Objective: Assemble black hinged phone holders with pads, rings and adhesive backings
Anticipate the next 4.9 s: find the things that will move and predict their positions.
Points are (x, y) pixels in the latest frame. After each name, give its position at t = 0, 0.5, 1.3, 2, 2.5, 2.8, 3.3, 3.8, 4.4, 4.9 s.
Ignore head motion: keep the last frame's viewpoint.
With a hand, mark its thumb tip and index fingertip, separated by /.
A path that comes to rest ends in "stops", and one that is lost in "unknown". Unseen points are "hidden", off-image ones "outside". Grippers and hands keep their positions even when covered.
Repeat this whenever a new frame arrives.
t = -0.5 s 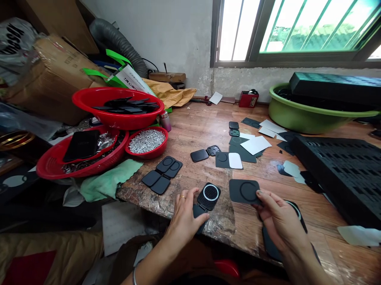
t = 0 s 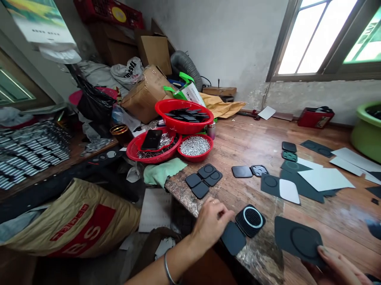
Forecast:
black hinged phone holder with ring: (243, 228) (243, 228) (243, 228) (243, 228) (243, 228) (243, 231) (251, 246) stops
dark pad with embossed circle: (293, 232) (280, 233) (229, 195) (247, 197) (272, 222) (271, 235) (266, 240) stops
light green cloth: (163, 172) (164, 170) (191, 194) (169, 174) stops
left hand: (231, 214)/(227, 215) (172, 168)/(169, 167) (207, 199)/(218, 195) (180, 169)/(176, 158) (244, 240)/(242, 210) (244, 229)/(243, 228) (249, 243)/(255, 239) (249, 242)/(255, 238) (251, 242)/(256, 238) (254, 237)/(252, 244)

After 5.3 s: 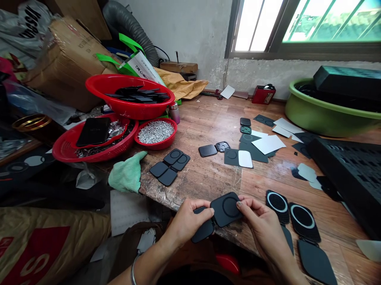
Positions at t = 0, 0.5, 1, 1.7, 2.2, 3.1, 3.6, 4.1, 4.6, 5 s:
black hinged phone holder with ring: (213, 219) (213, 220) (213, 221) (191, 206) (155, 206) (104, 213) (105, 209) (98, 209) (161, 172) (165, 167)
dark pad with embossed circle: (226, 209) (226, 209) (226, 210) (204, 192) (163, 189) (128, 190) (107, 191) (94, 196) (168, 162) (173, 161)
light green cloth: (126, 174) (126, 174) (126, 174) (126, 174) (126, 174) (103, 181) (123, 180) (126, 169) (130, 164) (130, 164)
left hand: (215, 211)/(216, 215) (215, 211)/(219, 210) (216, 212)/(219, 211) (192, 195)/(198, 203) (160, 190)/(169, 188) (91, 195)/(115, 187) (93, 199)/(115, 195) (88, 200)/(100, 190) (165, 164)/(169, 155) (199, 172)/(201, 166)
right hand: (238, 203)/(240, 211) (237, 202)/(239, 212) (234, 201)/(250, 206) (204, 182)/(205, 186) (179, 167)/(177, 164) (96, 200)/(90, 191) (110, 204)/(103, 197) (128, 180)/(125, 164) (189, 227)/(180, 229) (246, 237)/(238, 232)

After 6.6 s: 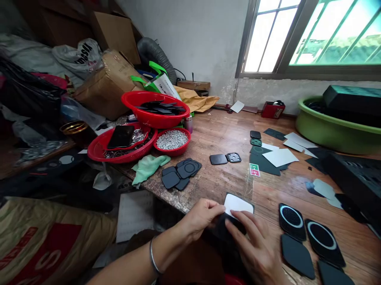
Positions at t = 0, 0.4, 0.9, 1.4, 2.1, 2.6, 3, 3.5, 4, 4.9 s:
dark pad with embossed circle: (226, 227) (220, 232) (257, 243) (301, 256) (320, 238) (260, 234) (251, 233) (251, 234) (250, 233) (248, 230)
white adhesive backing paper: (238, 206) (233, 206) (168, 224) hidden hidden hidden hidden hidden hidden hidden
black hinged phone holder with ring: (294, 237) (294, 237) (294, 237) (294, 237) (264, 227) (234, 236) (235, 240) (235, 240) (234, 241) (233, 238)
left hand: (229, 205)/(220, 216) (226, 207)/(222, 219) (172, 212)/(165, 222) unknown
right hand: (241, 237)/(228, 225) (231, 227)/(224, 213) unknown

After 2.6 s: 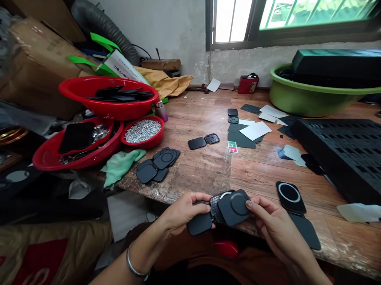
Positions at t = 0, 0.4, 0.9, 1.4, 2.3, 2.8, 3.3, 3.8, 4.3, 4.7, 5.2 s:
dark pad with embossed circle: (235, 207) (228, 208) (227, 209) (226, 209) (225, 207) (230, 215) (180, 177) (148, 153) stops
black hinged phone holder with ring: (212, 215) (213, 219) (213, 218) (213, 219) (211, 217) (218, 226) (171, 186) (140, 161) stops
black hinged phone holder with ring: (296, 214) (296, 214) (296, 214) (296, 214) (296, 214) (296, 214) (293, 208) (256, 200) (245, 196) stops
black hinged phone holder: (205, 141) (205, 141) (205, 141) (205, 141) (205, 141) (205, 141) (205, 141) (205, 141) (199, 137) (206, 148) (240, 172)
left hand: (215, 210)/(217, 203) (214, 214)/(220, 205) (214, 213)/(221, 206) (217, 210)/(219, 205) (214, 207)/(217, 202) (220, 216)/(225, 210) unknown
right hand: (247, 202)/(250, 211) (239, 206)/(240, 211) (238, 206)/(241, 212) (236, 205)/(242, 214) (236, 204)/(241, 213) (233, 198)/(233, 204) (281, 219)/(288, 210) (251, 215)/(259, 197) (255, 209)/(258, 199) (266, 205)/(265, 201) (273, 201)/(275, 190)

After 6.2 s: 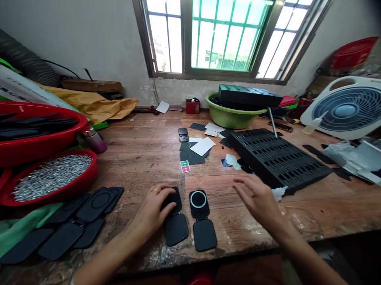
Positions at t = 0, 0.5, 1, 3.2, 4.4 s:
black hinged phone holder: (183, 135) (183, 135) (183, 135) (183, 130) (147, 228)
small white glue bottle: (279, 193) (279, 193) (279, 193) (257, 192) (258, 192)
left hand: (172, 203)/(176, 194) (170, 235)/(176, 212) (169, 239)/(176, 216) (189, 136)/(185, 133) (186, 182)/(188, 175)
right hand: (238, 184)/(235, 180) (245, 145)/(248, 145) (236, 139)/(242, 141) (253, 197)/(261, 196) unknown

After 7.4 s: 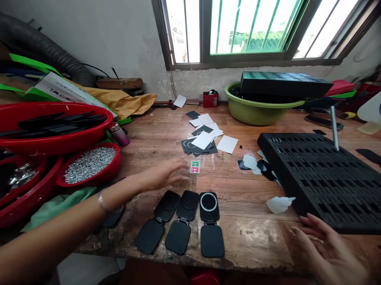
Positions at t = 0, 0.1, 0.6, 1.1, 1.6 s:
small white glue bottle: (279, 204) (279, 204) (258, 199) (214, 196) (202, 191)
left hand: (184, 178)/(191, 169) (168, 203)/(175, 197) (171, 232)/(172, 207) (193, 269)/(192, 222) (195, 269)/(191, 224)
right hand: (299, 233)/(310, 216) (284, 222)/(302, 205) (253, 208)/(256, 191) (218, 200)/(221, 195) (203, 186)/(208, 186)

